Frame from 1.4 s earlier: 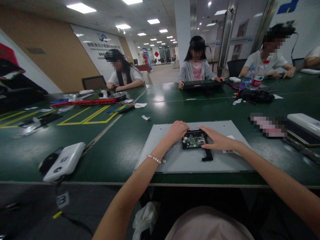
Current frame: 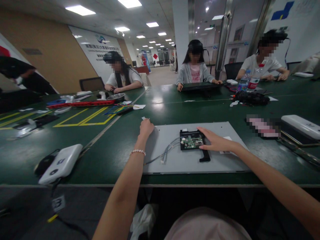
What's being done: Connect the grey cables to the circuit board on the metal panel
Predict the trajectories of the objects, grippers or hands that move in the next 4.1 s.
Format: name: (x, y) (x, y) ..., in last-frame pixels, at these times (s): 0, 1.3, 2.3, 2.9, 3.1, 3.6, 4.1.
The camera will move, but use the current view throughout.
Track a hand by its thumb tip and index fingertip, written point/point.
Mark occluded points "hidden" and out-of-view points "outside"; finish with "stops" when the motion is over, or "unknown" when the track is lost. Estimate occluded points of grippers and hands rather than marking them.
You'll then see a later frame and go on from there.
long white tape strip: (144, 119) (169, 145) (168, 142) (173, 147) (172, 145) (167, 143) (167, 143)
left hand: (151, 124)/(151, 121) (174, 157)/(178, 156) (169, 145)/(169, 140) (170, 148)/(171, 147) (172, 146)/(171, 150) (177, 148)/(175, 147) (176, 149)/(173, 147)

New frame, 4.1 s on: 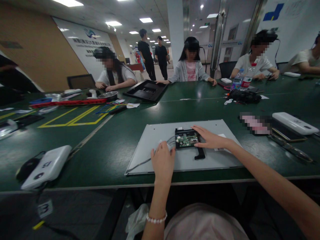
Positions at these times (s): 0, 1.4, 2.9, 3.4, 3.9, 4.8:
grey metal panel: (185, 145) (185, 145) (185, 146) (171, 146) (157, 144) hidden
circuit board in black frame: (187, 139) (187, 139) (187, 139) (187, 139) (187, 139) (141, 132)
long white tape strip: (162, 142) hidden (139, 119) stops
left hand: (171, 148)/(168, 147) (169, 148)/(166, 140) (193, 168)/(197, 161) (190, 169)/(195, 161) (189, 170)/(193, 160) (149, 139)/(148, 130)
right hand: (196, 146)/(192, 127) (222, 132)/(222, 118) (228, 164)/(220, 149) (206, 169)/(200, 150) (190, 167)/(183, 148) unknown

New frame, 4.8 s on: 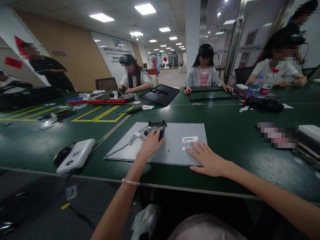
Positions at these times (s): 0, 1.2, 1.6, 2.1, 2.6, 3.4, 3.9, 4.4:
grey metal panel: hidden (163, 142) (163, 142) (164, 143) (173, 144) (176, 145) (183, 146) (190, 147)
left hand: (162, 139)/(161, 131) (153, 118)/(154, 116) (140, 123)/(137, 123) (134, 128)/(132, 127) (137, 127)/(136, 128) (143, 130)/(139, 131) (149, 130)/(144, 131) (153, 128)/(149, 131)

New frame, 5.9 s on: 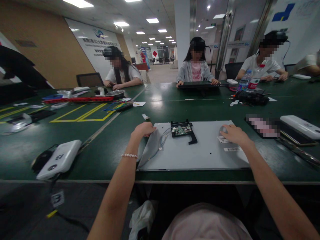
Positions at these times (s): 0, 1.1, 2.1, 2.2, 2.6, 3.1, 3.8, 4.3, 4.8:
circuit board in black frame: (182, 130) (182, 130) (183, 130) (184, 130) (195, 136) (198, 138) stops
left hand: (156, 129)/(150, 136) (157, 129)/(151, 136) (157, 128)/(152, 132) (157, 128)/(152, 131) (158, 128)/(153, 131) (157, 128)/(153, 132) (156, 128)/(152, 131) (148, 119)/(148, 116) (142, 119)/(144, 119)
right hand: (221, 132)/(223, 127) (221, 132)/(223, 128) (190, 135)/(184, 116) (191, 134)/(185, 116) (202, 140)/(198, 119) (207, 143)/(202, 122) stops

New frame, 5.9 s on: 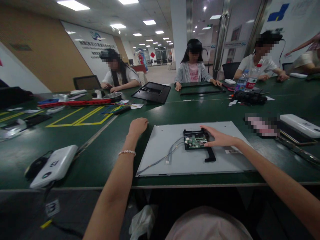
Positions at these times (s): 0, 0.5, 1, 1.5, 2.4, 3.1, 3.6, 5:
long white tape strip: (145, 121) (145, 121) (145, 121) (145, 121) (145, 121) (143, 124) (144, 124) (175, 146)
small white tape piece: hidden (166, 117) hidden hidden (186, 130) stops
left hand: (147, 122)/(147, 123) (166, 118)/(168, 118) (187, 130)/(187, 132) (189, 133)/(190, 131) (165, 120)/(167, 120) (142, 125)/(143, 122) (144, 126)/(144, 124) (175, 148)/(177, 145)

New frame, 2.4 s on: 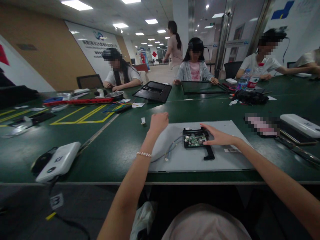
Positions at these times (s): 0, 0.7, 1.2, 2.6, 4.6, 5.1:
long white tape strip: (143, 121) (143, 122) (144, 122) (174, 143) (172, 146) (172, 146)
left hand: (165, 119)/(167, 119) (142, 123)/(144, 121) (144, 124)/(144, 122) (174, 146)/(177, 143) unknown

